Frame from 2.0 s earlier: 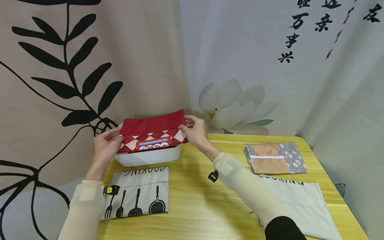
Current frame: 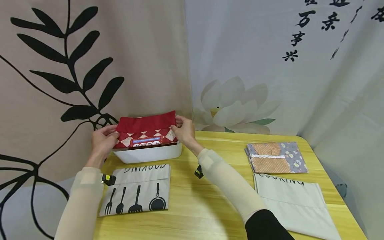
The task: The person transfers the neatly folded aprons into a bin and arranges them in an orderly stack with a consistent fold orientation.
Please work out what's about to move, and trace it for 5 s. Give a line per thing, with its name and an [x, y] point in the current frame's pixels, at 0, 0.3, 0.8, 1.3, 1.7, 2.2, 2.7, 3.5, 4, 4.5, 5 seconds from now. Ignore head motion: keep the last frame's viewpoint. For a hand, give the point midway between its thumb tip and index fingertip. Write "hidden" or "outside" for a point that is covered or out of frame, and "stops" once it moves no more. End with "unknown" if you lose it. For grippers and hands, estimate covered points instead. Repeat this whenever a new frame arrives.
folded red diamond-patterned apron: [146, 131] [146, 131] [146, 132] [147, 133] [152, 141] stops
left hand: [115, 128] [115, 128] [116, 129] [117, 127] [120, 125] [121, 124] [123, 124] [120, 128] [120, 133] [120, 138] [118, 146]
right hand: [170, 121] [169, 122] [169, 123] [169, 123] [166, 123] [163, 122] [162, 122] [164, 127] [165, 131] [165, 135] [164, 144]

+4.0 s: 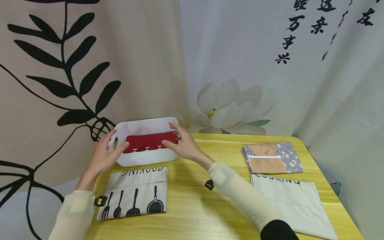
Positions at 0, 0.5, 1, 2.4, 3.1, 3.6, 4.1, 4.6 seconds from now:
left hand: [118, 135] [117, 141] [116, 148] [116, 171] [115, 179] [116, 183] [116, 185] [114, 188]
right hand: [162, 132] [162, 136] [161, 145] [159, 174] [160, 179] [160, 180] [159, 182] [160, 184]

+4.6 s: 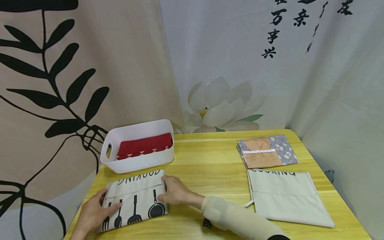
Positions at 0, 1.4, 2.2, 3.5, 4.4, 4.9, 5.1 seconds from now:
folded white apron with black utensil print: [135, 199] [138, 200] [144, 197] [154, 187] [154, 177] [153, 170] [153, 167]
left hand: [111, 196] [108, 198] [115, 194] [123, 181] [121, 171] [119, 164] [120, 161]
right hand: [157, 188] [161, 183] [166, 179] [177, 169] [178, 160] [178, 153] [178, 151]

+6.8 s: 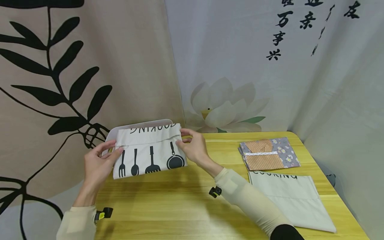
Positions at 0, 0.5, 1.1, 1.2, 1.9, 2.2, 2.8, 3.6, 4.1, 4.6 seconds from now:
folded white apron with black utensil print: [149, 151] [147, 148] [146, 146] [146, 145] [142, 142] [141, 140] [140, 138] [139, 137] [138, 139] [145, 147]
left hand: [116, 144] [114, 142] [113, 140] [113, 140] [112, 137] [111, 134] stops
right hand: [174, 136] [172, 134] [170, 132] [170, 132] [166, 128] [164, 127] [162, 124] [160, 123] [159, 123] [158, 127]

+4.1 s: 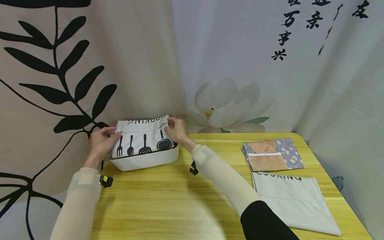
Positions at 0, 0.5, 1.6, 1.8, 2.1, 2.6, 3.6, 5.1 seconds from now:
folded white apron with black utensil print: [142, 138] [147, 146] stops
left hand: [115, 130] [115, 131] [125, 127] [128, 128] [133, 129] [142, 132] [161, 136] [193, 149]
right hand: [163, 123] [161, 126] [159, 124] [160, 124] [163, 125] [169, 128] [183, 135] [211, 150]

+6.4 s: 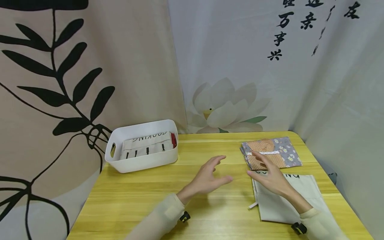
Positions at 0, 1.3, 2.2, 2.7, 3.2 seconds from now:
left hand: [226, 166] [252, 184] [257, 186] stops
right hand: [246, 160] [274, 171] [295, 174] [301, 179] [306, 184]

